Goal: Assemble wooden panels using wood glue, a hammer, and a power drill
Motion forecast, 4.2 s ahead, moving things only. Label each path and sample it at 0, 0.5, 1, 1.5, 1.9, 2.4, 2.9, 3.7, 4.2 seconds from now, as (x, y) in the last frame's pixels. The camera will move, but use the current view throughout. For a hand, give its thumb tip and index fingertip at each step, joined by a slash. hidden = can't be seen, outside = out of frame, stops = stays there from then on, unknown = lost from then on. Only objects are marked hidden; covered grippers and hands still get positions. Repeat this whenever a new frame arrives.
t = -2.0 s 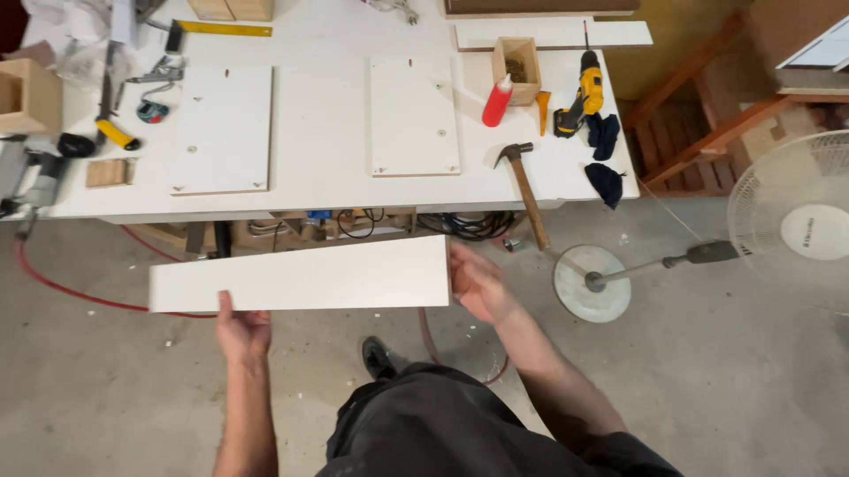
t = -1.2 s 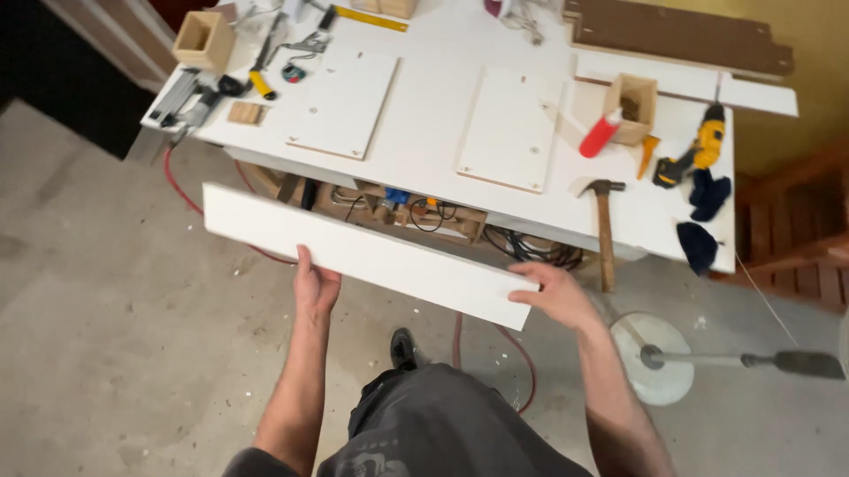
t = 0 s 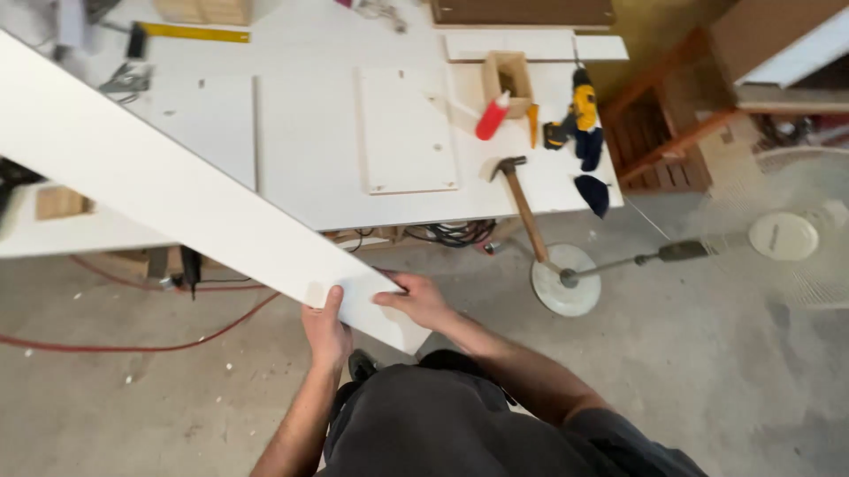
long white chipboard plank: (219, 215) (245, 141) (211, 136) (202, 160) (101, 68) (238, 200) (177, 244) (279, 308) (302, 291)
red glue bottle: (492, 118) (492, 118) (487, 115) (400, 142) (300, 224) (291, 213) (421, 223) (344, 300) (310, 273)
left hand: (331, 280)/(324, 275) (328, 194)/(300, 200) (287, 164)/(239, 175) (199, 130)/(178, 104) (135, 170)/(158, 180) (312, 299)/(281, 269) (189, 272)/(180, 252) (264, 322)/(272, 320) (292, 293)/(300, 291)
right hand: (375, 301)/(381, 288) (473, 176)/(475, 175) (470, 131)/(484, 117) (390, 193)/(370, 155) (301, 266)/(280, 222) (284, 230)/(278, 207) (433, 249)/(428, 209) (338, 329)/(324, 287) (319, 281)/(314, 218)

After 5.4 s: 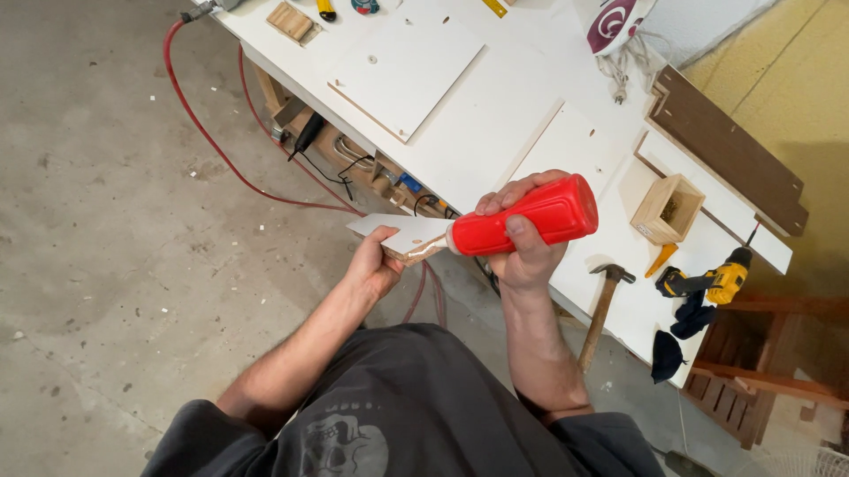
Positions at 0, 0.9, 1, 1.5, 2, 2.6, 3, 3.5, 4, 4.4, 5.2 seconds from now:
long white chipboard plank: (405, 235) (410, 234) (411, 234) (409, 236) (402, 235) (382, 178) (526, 90) (643, 131) (714, 193) (709, 197) (700, 199)
red glue bottle: (523, 219) (540, 212) (543, 211) (538, 207) (553, 208) (607, 269) (620, 251) (654, 251) stops
left hand: (397, 227)/(401, 231) (395, 232)/(397, 235) (397, 229)/(399, 233) (395, 230)/(397, 234) (387, 232)/(388, 236) (401, 194)/(406, 192) (554, 161)/(545, 125) (600, 213)/(610, 187) (588, 234)/(597, 223) (580, 238)/(592, 227) (583, 236)/(590, 228)
right hand: (506, 221)/(543, 183) (526, 210)/(561, 176) (528, 209)/(564, 175) (525, 205)/(560, 171) (554, 203)/(583, 172) (625, 270)/(608, 261) (635, 251)/(625, 243) (720, 216)/(745, 183) (685, 210)/(681, 217) (669, 216)/(666, 224) (641, 224)/(640, 230)

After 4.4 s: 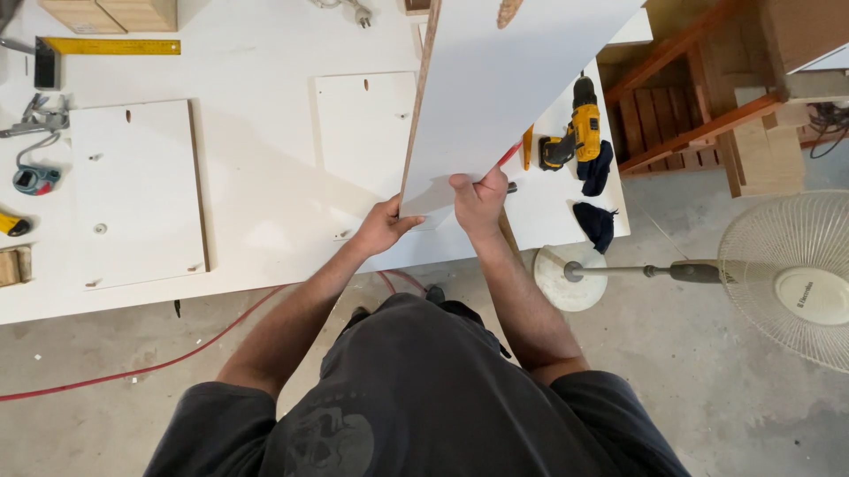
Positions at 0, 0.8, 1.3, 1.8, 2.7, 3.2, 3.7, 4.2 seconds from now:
long white chipboard plank: (488, 93) (485, 97) (472, 87) (469, 125) (487, 125) (481, 100) stops
left hand: (421, 220)/(424, 201) (420, 220)/(420, 206) (418, 217)/(418, 204) (458, 84)/outside (504, 92)/(506, 31) (400, 226)/(381, 136) (398, 234)/(393, 222) (396, 234)/(386, 231)
right hand: (451, 174)/(463, 170) (442, 190)/(455, 182) (450, 200)/(458, 168) (570, 57)/outside (526, 90)/(554, 21) (505, 192)/(498, 171) (438, 234)/(440, 226) (511, 159)/(513, 149)

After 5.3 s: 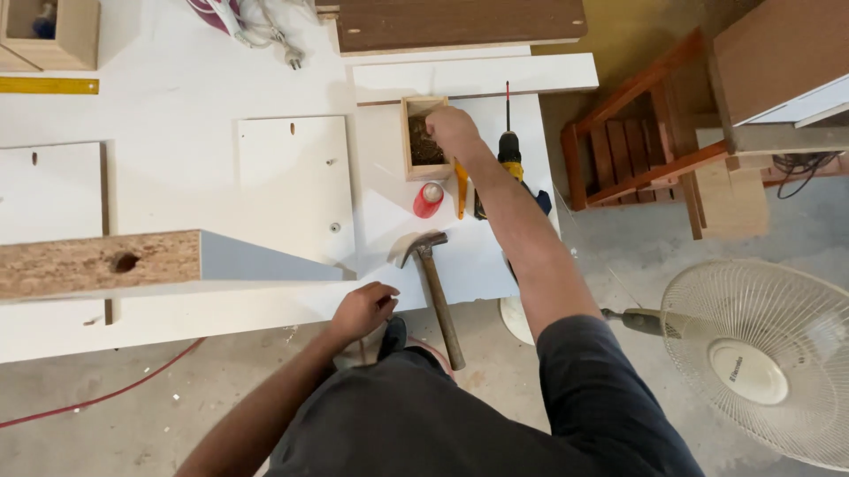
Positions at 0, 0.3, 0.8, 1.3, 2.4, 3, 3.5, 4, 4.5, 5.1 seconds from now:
long white chipboard plank: (225, 261) (225, 261) (225, 261) (225, 261) (225, 261) (225, 261) (225, 261) (225, 261) (246, 272) (232, 296)
yellow and black cordless drill: (509, 164) (509, 164) (509, 164) (512, 274) outside (196, 454) (224, 405) (219, 399) (217, 374) (213, 369)
small metal screw: hidden (470, 225) (400, 300) (334, 327) (279, 335) (337, 293) (338, 284) (337, 283) hidden hidden
left hand: (392, 303)/(397, 294) (415, 247)/(427, 240) (418, 302)/(416, 299) (345, 329)/(339, 321) (283, 335)/(281, 321) (322, 296)/(335, 293) (324, 292)/(340, 286) (324, 293)/(339, 286) (330, 293)/(325, 275) (334, 285)/(324, 280)
right hand: (438, 133)/(437, 139) (440, 220)/(442, 213) (480, 224)/(512, 216) (510, 238)/(497, 261) (362, 464)/(364, 470) (321, 404)/(334, 403) (324, 377)/(343, 376) (325, 372)/(348, 376) (322, 351)/(349, 353) (321, 345)/(346, 337)

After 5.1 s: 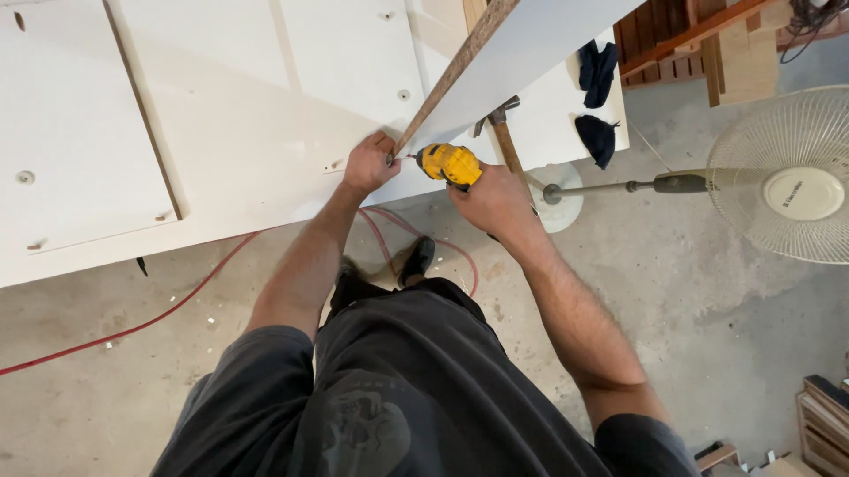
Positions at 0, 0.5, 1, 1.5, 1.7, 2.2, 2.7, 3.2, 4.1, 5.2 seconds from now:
long white chipboard plank: (497, 56) (502, 64) (496, 74) (498, 69) (498, 69) (499, 69) (500, 68) (507, 64) (501, 63) (501, 58)

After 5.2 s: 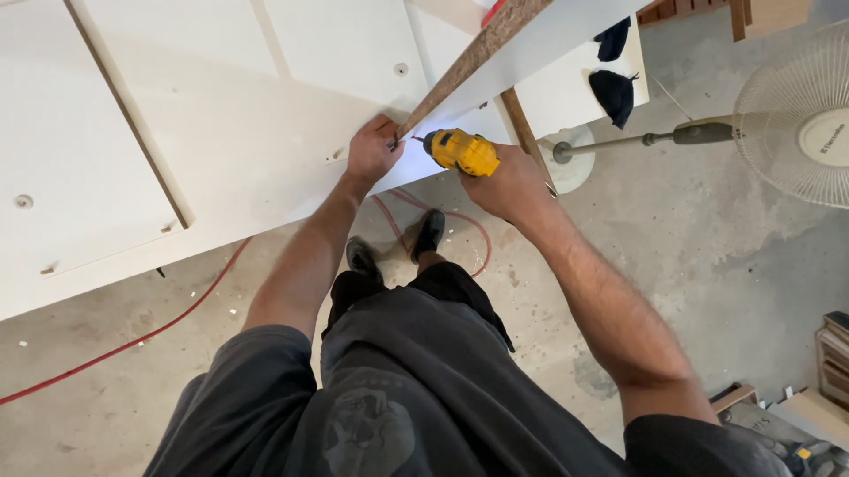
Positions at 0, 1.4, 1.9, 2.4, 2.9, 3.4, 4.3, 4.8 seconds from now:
long white chipboard plank: (517, 50) (528, 52) (531, 44) (531, 52) (537, 45) (545, 52) (536, 49) (542, 43)
right hand: (466, 173)/(478, 173) (461, 174)/(470, 162) (458, 166)/(474, 161) (456, 169)/(475, 165) (460, 176)/(476, 147) (465, 170)/(480, 167) (462, 169)/(472, 161) (469, 175)/(472, 157)

